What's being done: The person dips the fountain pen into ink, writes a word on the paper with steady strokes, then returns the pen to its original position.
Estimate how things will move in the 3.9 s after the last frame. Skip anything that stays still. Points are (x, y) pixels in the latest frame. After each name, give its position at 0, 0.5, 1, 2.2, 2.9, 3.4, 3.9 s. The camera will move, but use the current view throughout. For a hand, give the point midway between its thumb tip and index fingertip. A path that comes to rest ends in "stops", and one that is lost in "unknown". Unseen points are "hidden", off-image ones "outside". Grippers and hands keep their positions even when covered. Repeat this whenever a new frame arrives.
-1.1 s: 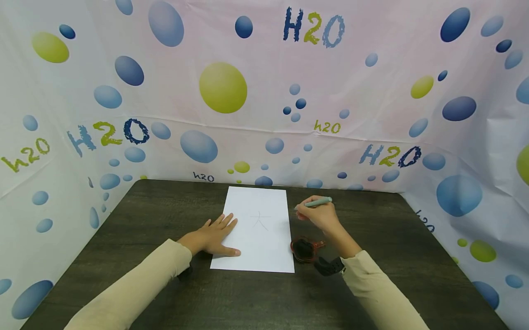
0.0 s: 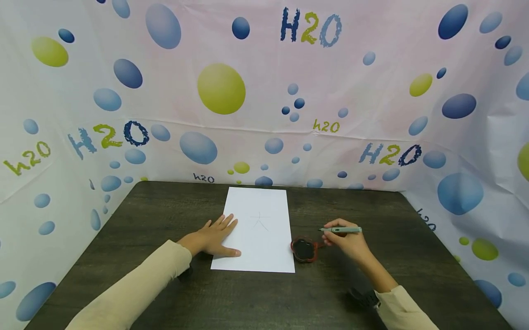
pale green fountain pen: (342, 230) (343, 235) (333, 242) (332, 261) (333, 263) (334, 269) hidden
right hand: (324, 232) (325, 237) (327, 233) (328, 252) (328, 256) (329, 256) unknown

